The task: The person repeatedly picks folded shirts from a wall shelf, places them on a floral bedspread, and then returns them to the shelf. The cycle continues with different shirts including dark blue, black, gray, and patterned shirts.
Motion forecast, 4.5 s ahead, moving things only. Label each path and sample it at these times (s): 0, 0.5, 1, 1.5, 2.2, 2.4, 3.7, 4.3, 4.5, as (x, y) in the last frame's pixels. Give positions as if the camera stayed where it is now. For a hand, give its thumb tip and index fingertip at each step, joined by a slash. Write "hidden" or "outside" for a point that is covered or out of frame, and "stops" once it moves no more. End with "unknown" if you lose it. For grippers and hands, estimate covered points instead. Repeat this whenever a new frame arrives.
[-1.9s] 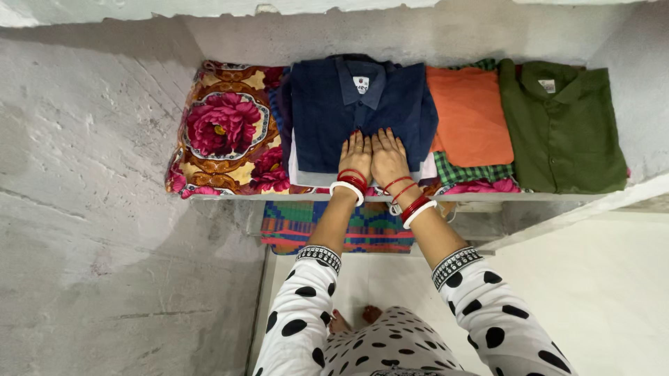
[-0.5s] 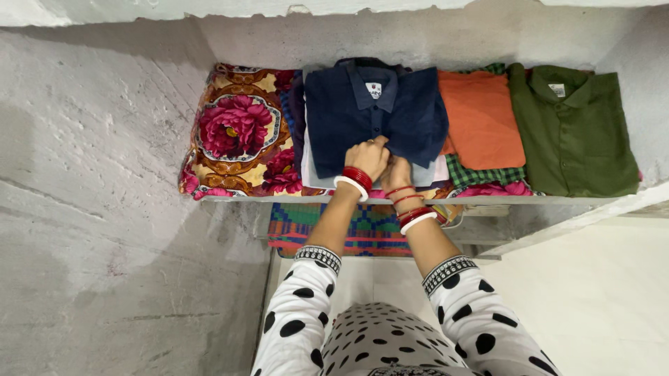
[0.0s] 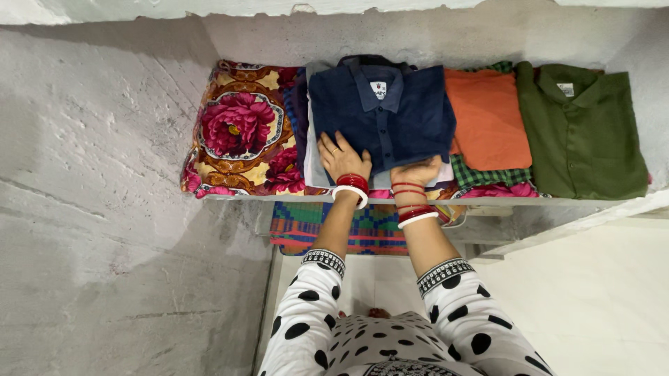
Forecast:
navy blue collared shirt: (382, 120) (382, 121) (378, 122) (373, 123) (336, 128) (319, 134) (208, 276) outside outside
left hand: (365, 150)/(334, 130) (362, 149)/(320, 127) (366, 135)/(351, 137) (352, 140)/(356, 138) (324, 147)/(328, 141) (310, 152)/(315, 148) (218, 296)/(219, 284) outside outside
right hand: (438, 149)/(426, 129) (428, 131)/(434, 134) (411, 131)/(424, 140) (398, 139)/(400, 121) (365, 152)/(362, 112) (354, 155)/(347, 115) (254, 272)/(223, 253) outside outside

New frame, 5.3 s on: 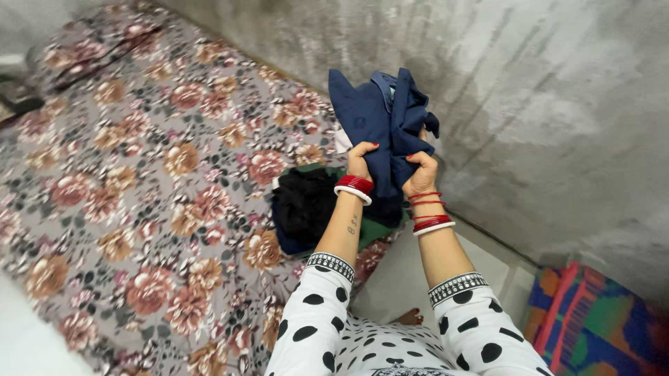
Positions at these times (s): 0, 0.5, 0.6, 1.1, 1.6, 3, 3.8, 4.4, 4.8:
navy blue collared shirt: (385, 129) (319, 140) (315, 146) (293, 160) (261, 201) (241, 252) (254, 244) stops
left hand: (373, 145)/(375, 146) (315, 157)/(320, 156) (311, 162)/(316, 162) (295, 177)/(300, 176) (266, 214)/(268, 211) (246, 286)/(212, 280) (261, 240)/(251, 227) (317, 177)/(315, 161) (384, 170)/(387, 153)
right hand: (410, 156)/(413, 117) (350, 160)/(346, 127) (344, 162)/(335, 135) (325, 175)/(319, 143) (288, 204)/(275, 177) (274, 254)/(272, 233) (265, 236)/(253, 223) (325, 177)/(320, 160) (391, 174)/(392, 154)

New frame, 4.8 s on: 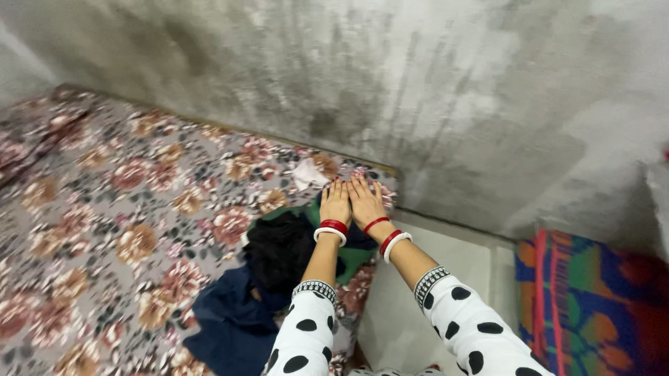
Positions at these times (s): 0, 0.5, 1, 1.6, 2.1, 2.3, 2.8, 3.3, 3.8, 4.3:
left hand: (346, 198)/(344, 181) (445, 192)/(449, 174) (570, 224)/(583, 208) outside outside outside outside outside outside outside
right hand: (353, 201)/(348, 181) (452, 199)/(458, 176) (578, 232)/(592, 213) outside outside outside outside outside outside outside

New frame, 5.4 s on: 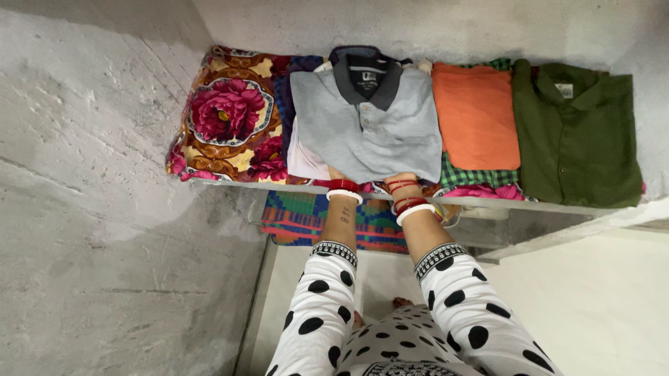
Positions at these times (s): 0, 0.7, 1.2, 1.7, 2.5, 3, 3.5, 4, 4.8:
gray polo shirt with dark collar: hidden hidden hidden hidden hidden hidden (250, 328) outside outside

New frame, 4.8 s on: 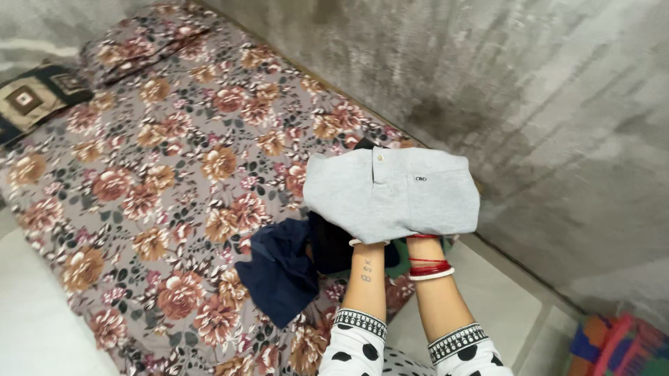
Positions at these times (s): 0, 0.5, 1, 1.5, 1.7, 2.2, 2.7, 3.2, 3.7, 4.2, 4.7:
gray polo shirt with dark collar: (392, 192) (318, 194) (296, 227) (289, 248) (286, 249) (291, 258) (291, 258) (291, 258) (291, 258) hidden hidden
left hand: (350, 190)/(379, 172) (280, 205)/(303, 185) (256, 236)/(277, 213) (253, 294)/(270, 261) (257, 311)/(274, 273) (306, 271)/(274, 271) (348, 260)/(348, 249) (425, 242)/(425, 226) (579, 278)/(589, 255) outside outside

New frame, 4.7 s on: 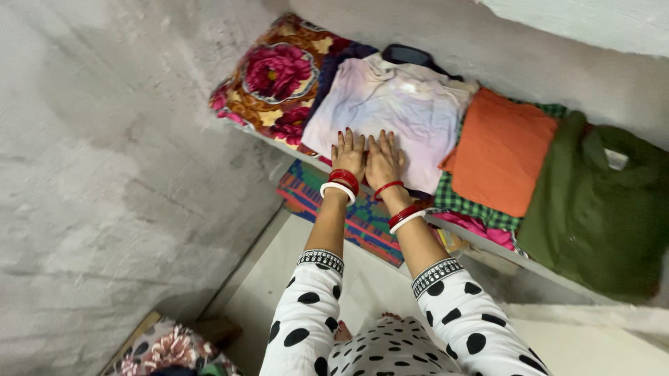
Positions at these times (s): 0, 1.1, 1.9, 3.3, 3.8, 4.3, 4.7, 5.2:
left hand: (367, 153)/(362, 136) (364, 146)/(329, 127) (327, 132)/(306, 134) unknown
right hand: (371, 155)/(371, 137) (425, 159)/(445, 162) (415, 141)/(419, 136) (407, 110)/(402, 101) (393, 104)/(401, 88) (395, 104)/(403, 86) (395, 108)/(404, 88) (394, 120)/(402, 99)

